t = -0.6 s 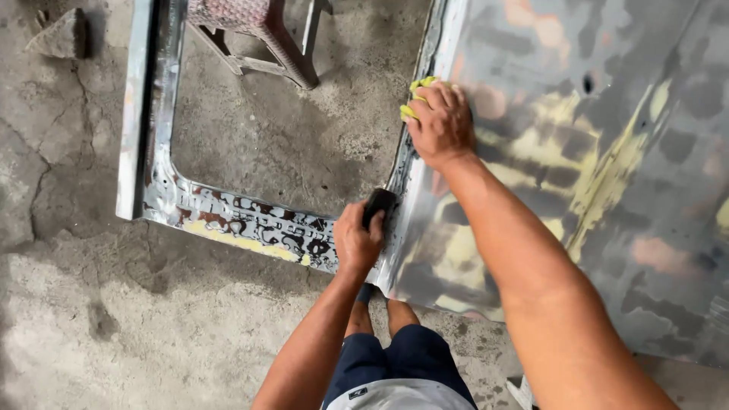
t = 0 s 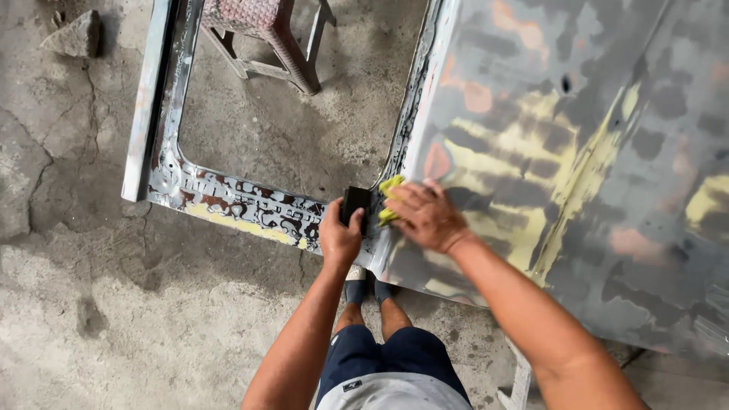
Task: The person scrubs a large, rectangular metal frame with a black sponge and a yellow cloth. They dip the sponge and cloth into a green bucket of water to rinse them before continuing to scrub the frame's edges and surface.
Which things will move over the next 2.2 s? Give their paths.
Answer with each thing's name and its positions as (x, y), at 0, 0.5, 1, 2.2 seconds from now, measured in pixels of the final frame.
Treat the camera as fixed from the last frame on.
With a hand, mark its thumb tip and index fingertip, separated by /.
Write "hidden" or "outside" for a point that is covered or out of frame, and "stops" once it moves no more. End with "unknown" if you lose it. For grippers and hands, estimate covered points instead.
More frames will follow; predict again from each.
yellow cloth: (394, 199) (467, 156) (464, 152) (451, 158)
left hand: (360, 209)/(343, 200) (365, 225)/(352, 204) (362, 216)/(351, 197) (352, 214)/(343, 195)
right hand: (400, 216)/(394, 198) (449, 176)/(465, 145) (445, 176)/(461, 146) (433, 179)/(452, 150)

